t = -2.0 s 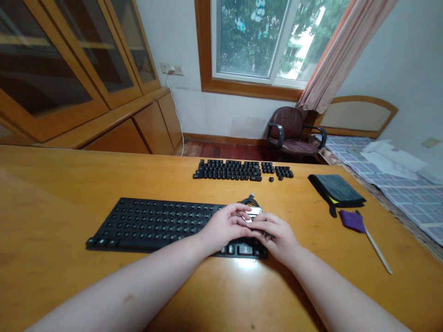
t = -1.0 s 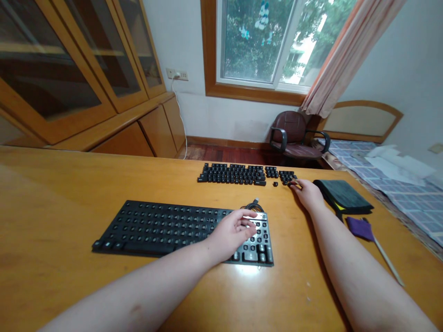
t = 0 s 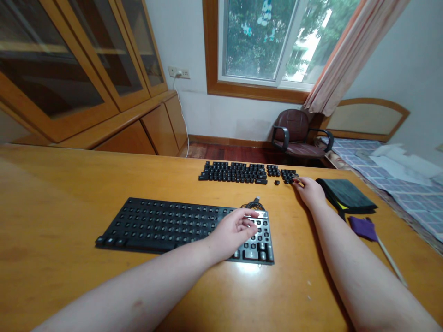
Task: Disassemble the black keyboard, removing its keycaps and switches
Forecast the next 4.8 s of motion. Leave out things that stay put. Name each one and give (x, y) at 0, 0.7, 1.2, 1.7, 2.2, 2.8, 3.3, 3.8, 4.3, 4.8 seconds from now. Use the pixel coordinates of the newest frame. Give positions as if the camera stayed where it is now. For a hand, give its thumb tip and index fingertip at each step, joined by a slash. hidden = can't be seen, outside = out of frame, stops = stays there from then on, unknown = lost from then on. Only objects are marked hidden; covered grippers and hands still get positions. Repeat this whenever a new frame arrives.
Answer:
metal keycap puller: (300, 183) (299, 183) (307, 204) (275, 232) (268, 248) (265, 233) (266, 228) (267, 226) (279, 224) (282, 225)
small black keycap: (262, 246) (262, 246) (262, 246) hidden hidden hidden hidden hidden (252, 231) (254, 228)
left hand: (258, 230)/(258, 217) (257, 232)/(259, 219) (264, 270)/(267, 231) (263, 262)/(268, 242) (266, 259)/(266, 249) (257, 255)/(265, 248) (256, 252)/(264, 246) (258, 251)/(265, 243) (254, 237)/(261, 231) (255, 234)/(260, 225)
right hand: (294, 183)/(294, 181) (293, 184)/(293, 181) (294, 207)/(281, 206) (266, 237)/(264, 238) (263, 255)/(262, 258) (262, 239)/(259, 243) (261, 234)/(260, 244) (262, 231)/(262, 240) (271, 229)/(264, 229) (273, 228)/(264, 228)

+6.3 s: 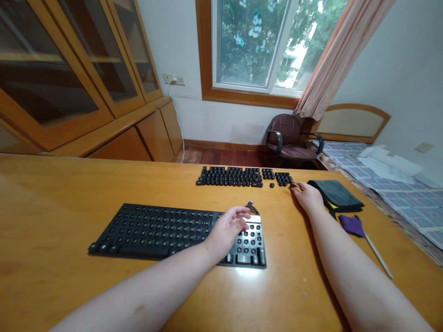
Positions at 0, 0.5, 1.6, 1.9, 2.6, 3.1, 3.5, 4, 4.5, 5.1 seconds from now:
metal keycap puller: (296, 186) (296, 185) (296, 186) (312, 183) (270, 220) (268, 221) (273, 231) (272, 241) (270, 248) (286, 228)
long black Enter keycap: (262, 256) (262, 256) (262, 256) (262, 256) (262, 256) (262, 256) (262, 256) hidden hidden (254, 238)
left hand: (247, 218)/(248, 213) (245, 215)/(250, 216) (245, 215)/(250, 217) (260, 248)/(260, 227) (260, 260)/(261, 232) (260, 260)/(261, 233) (259, 260)/(261, 234) (261, 260)/(262, 240) (261, 257)/(264, 245) (257, 250)/(259, 229)
right hand: (293, 189)/(293, 187) (292, 187)/(292, 183) (292, 186)/(292, 183) (311, 184)/(300, 181) (267, 218)/(267, 224) (265, 219)/(266, 228) (266, 226)/(265, 233) (263, 238)/(261, 242) (263, 247)/(258, 249) (285, 223)/(280, 227)

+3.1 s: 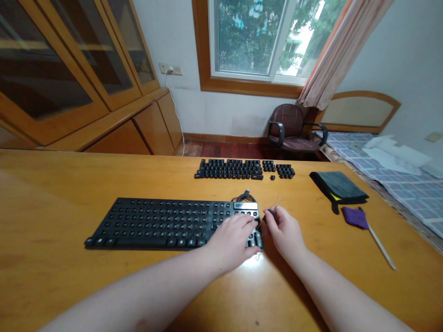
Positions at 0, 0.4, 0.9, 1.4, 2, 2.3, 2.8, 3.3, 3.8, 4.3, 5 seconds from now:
metal keycap puller: (269, 214) (273, 223) (272, 234) (270, 241) (287, 221) (290, 211) (283, 215) (309, 174) (308, 174) (307, 173) (305, 173)
long black Enter keycap: (259, 240) (259, 240) hidden hidden (253, 231) (253, 225) (266, 210) (298, 182) stops
left hand: (259, 252)/(261, 225) (258, 252)/(261, 226) (260, 253)/(262, 233) (261, 249)/(264, 238) (256, 242)/(259, 222) (253, 234)/(259, 218) (254, 238)/(255, 210) (254, 234)/(257, 217) stops
right hand: (265, 212)/(267, 220) (266, 219)/(265, 226) (263, 231)/(260, 235) (263, 240)/(257, 242) (286, 216)/(281, 220) (286, 207)/(279, 207) (271, 214)/(270, 208) (298, 181)/(301, 183) stops

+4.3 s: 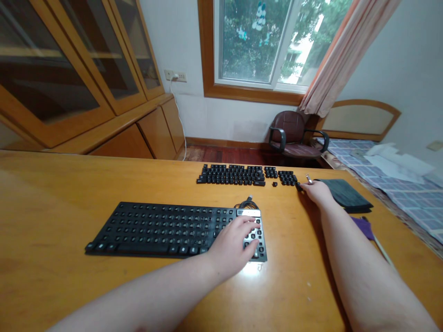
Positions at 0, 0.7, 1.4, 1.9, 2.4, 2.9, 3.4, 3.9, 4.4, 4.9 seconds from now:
metal keycap puller: (309, 181) (307, 180) (290, 236) (264, 229) (265, 249) (266, 248) (265, 246) (283, 226) (282, 237) (277, 225)
left hand: (255, 241)/(261, 227) (254, 241)/(261, 227) (258, 266)/(258, 242) (258, 261)/(256, 241) (259, 256)/(260, 250) (258, 254)/(263, 251) (260, 250)/(263, 247) (258, 241)/(260, 231) (257, 244)/(260, 236) (255, 243)/(256, 227)
right hand: (301, 186)/(301, 188) (299, 185)/(300, 188) (282, 235)/(271, 234) (262, 232)/(256, 240) (262, 253)/(256, 252) (262, 250)/(257, 253) (264, 246)/(258, 248) (280, 226)/(269, 229) (273, 241)/(260, 238) (270, 225)/(261, 228)

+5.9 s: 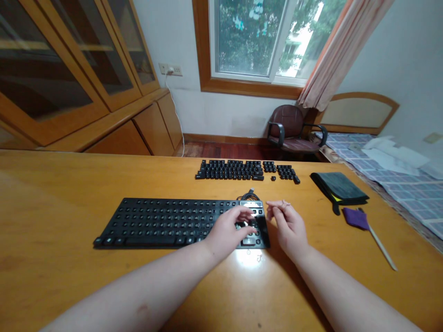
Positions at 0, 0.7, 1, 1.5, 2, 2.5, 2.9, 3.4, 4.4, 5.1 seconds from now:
metal keycap puller: (280, 207) (306, 194) (307, 179) (298, 182) (299, 181) (300, 181) (321, 172) (267, 214) (265, 222) (264, 233)
left hand: (254, 231)/(253, 216) (253, 230)/(253, 215) (252, 228)/(254, 217) (251, 228)/(255, 218) (251, 228)/(255, 218) (251, 228)/(255, 218) (258, 249)/(258, 227) (255, 253)/(254, 233) (254, 251)/(256, 231) (256, 249)/(258, 241)
right hand: (274, 209)/(265, 209) (292, 189)/(294, 184) (301, 177)/(304, 175) (290, 184)/(292, 182) (293, 183)/(293, 181) (294, 182)/(295, 180) (318, 171)/(306, 175) (265, 211)/(258, 222) (261, 224)/(255, 232) (252, 236)/(253, 240)

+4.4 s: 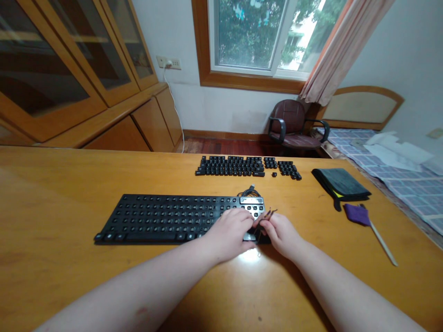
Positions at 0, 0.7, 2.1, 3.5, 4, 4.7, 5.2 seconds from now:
metal keycap puller: (266, 219) (265, 229) (265, 230) (294, 180) (292, 180) (294, 176) (297, 175)
wide black zero keycap: hidden hidden (252, 224) (286, 180) stops
left hand: (255, 247)/(256, 227) (257, 245)/(259, 237) (256, 232)/(252, 201) (252, 218)/(252, 202) (252, 217)/(253, 205) stops
right hand: (262, 221)/(255, 228) (253, 232)/(253, 236) (258, 229)/(251, 219) (289, 180)/(287, 178) (289, 179)/(285, 178) (290, 176)/(289, 176) (293, 176)/(292, 174)

